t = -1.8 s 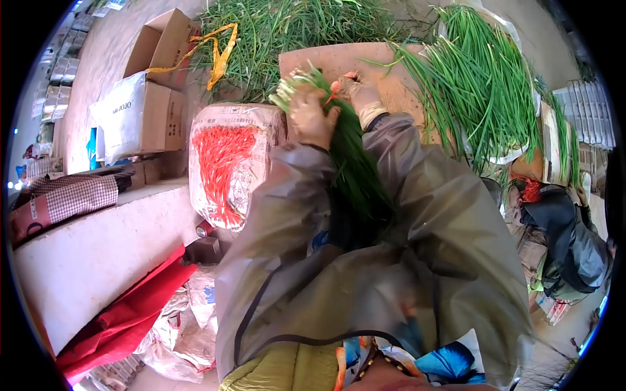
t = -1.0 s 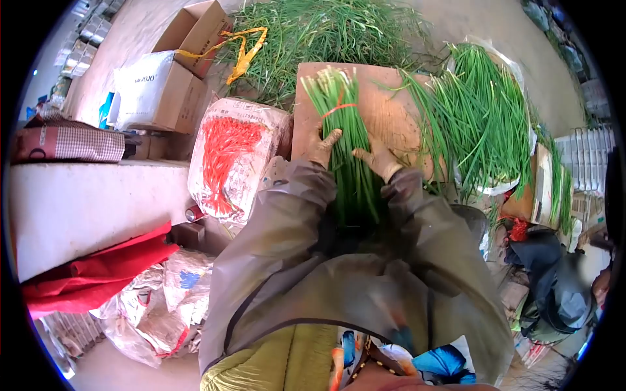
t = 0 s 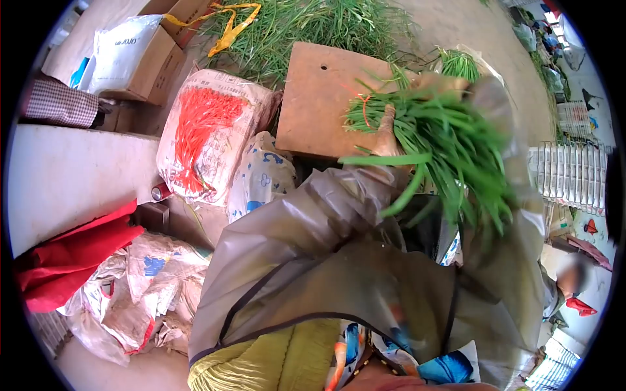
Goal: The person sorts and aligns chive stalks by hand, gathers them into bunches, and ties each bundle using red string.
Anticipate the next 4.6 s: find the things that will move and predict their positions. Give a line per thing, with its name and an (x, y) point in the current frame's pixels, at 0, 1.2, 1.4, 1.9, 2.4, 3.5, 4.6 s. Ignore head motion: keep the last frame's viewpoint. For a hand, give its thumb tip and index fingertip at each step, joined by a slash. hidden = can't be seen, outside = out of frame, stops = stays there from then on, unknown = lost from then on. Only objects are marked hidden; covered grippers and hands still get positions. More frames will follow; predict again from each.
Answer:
large bundle of chives: (435, 142) (330, 137) (341, 135) (358, 122) (342, 133) (311, 129) (383, 204)
red string tie: (365, 108) (355, 139) (359, 143) (354, 134) (349, 127) hidden (334, 204)
left hand: (392, 107)/(417, 110) (260, 111)/(259, 88) (351, 132)/(353, 112) (349, 99)/(336, 98) (340, 112)/(345, 110) (348, 139)/(343, 114) (378, 244)/(380, 197)
right hand: (404, 96)/(406, 103) (367, 158)/(356, 166) (363, 155)/(356, 158) (356, 126)/(356, 131) (362, 142)/(359, 142) (374, 85)/(371, 84) (563, 220)/(571, 216)

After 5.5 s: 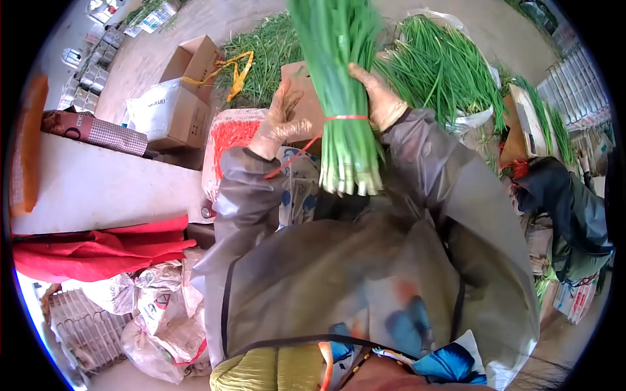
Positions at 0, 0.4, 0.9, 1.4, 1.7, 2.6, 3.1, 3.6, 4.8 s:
large bundle of chives: (342, 88) (327, 71) (288, 106) (209, 202) (201, 251) hidden hidden hidden hidden
red string tie: (342, 117) (332, 123) (321, 130) (224, 190) (215, 237) hidden hidden hidden hidden
red string tie: hidden hidden hidden hidden hidden hidden hidden (243, 138) (315, 95)
left hand: (310, 100)/(318, 71) (336, 83)/(321, 60) (286, 111)/(290, 98) (198, 208)/(203, 185) (197, 259)/(193, 244) (252, 313)/(248, 314) (248, 158)/(246, 156) (250, 131)/(252, 131) (364, 81)/(362, 74)
right hand: (345, 75)/(338, 63) (339, 81)/(345, 63) (297, 109)/(299, 74) (287, 162)/(279, 143) (267, 161)/(265, 159) (349, 97)/(348, 94) (335, 128)/(333, 109) (333, 130)/(332, 109) (410, 61)/(421, 58)

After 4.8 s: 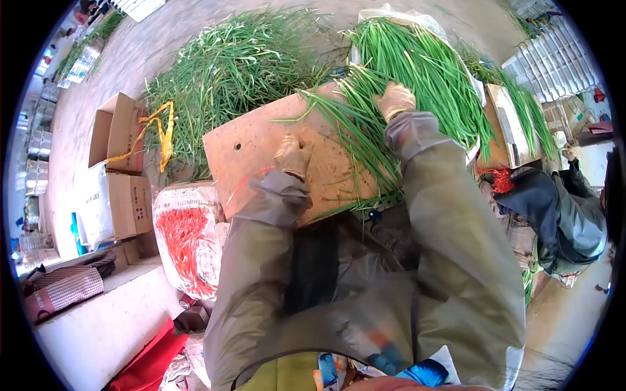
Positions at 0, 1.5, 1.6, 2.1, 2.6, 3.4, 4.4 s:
small bunch of chives: (393, 112) (450, 152) (465, 167) (372, 232) (370, 248) (286, 334) (281, 337)
left hand: (312, 146)/(307, 134) (356, 181)/(325, 143) (375, 200)/(336, 146) (361, 221)/(378, 212) (375, 275)/(374, 266) (296, 356)/(297, 338) (292, 360)/(285, 336)
right hand: (372, 100)/(387, 90) (486, 91)/(486, 70) (475, 116)/(468, 84) (375, 239)/(388, 201) (401, 226)/(390, 203) (307, 290)/(305, 271) (353, 285)/(343, 274)

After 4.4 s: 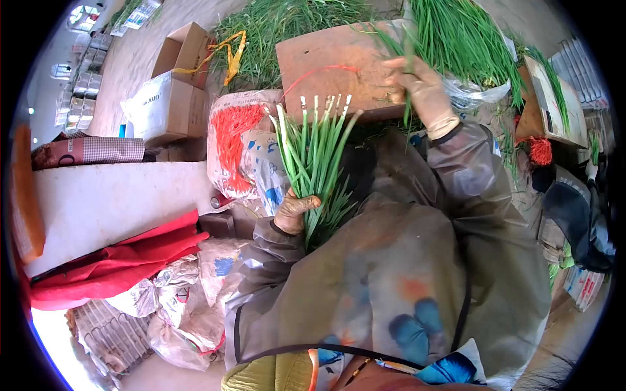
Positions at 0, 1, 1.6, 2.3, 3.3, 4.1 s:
small bunch of chives: (315, 171) (338, 176) (340, 175) (341, 176) (351, 181) hidden
left hand: (319, 202)/(319, 177) (322, 202)/(333, 178) (317, 192)/(340, 174) (341, 223)/(339, 179) (328, 199)/(350, 197) unknown
right hand: (392, 76)/(385, 70) (416, 79)/(407, 79) (392, 84)/(391, 87) (425, 73)/(420, 63) (412, 76)/(416, 70) (353, 138)/(355, 130)

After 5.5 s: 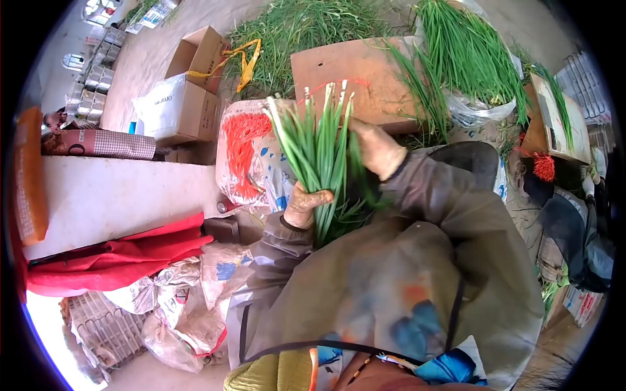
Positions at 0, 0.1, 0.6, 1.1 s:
left hand: (329, 197)/(328, 175) (335, 186)/(329, 165) (331, 197)/(330, 182) (332, 204)/(330, 189)
right hand: (350, 117)/(333, 122) (341, 113)/(319, 116) (411, 68)/(397, 64) (393, 76)/(389, 73)

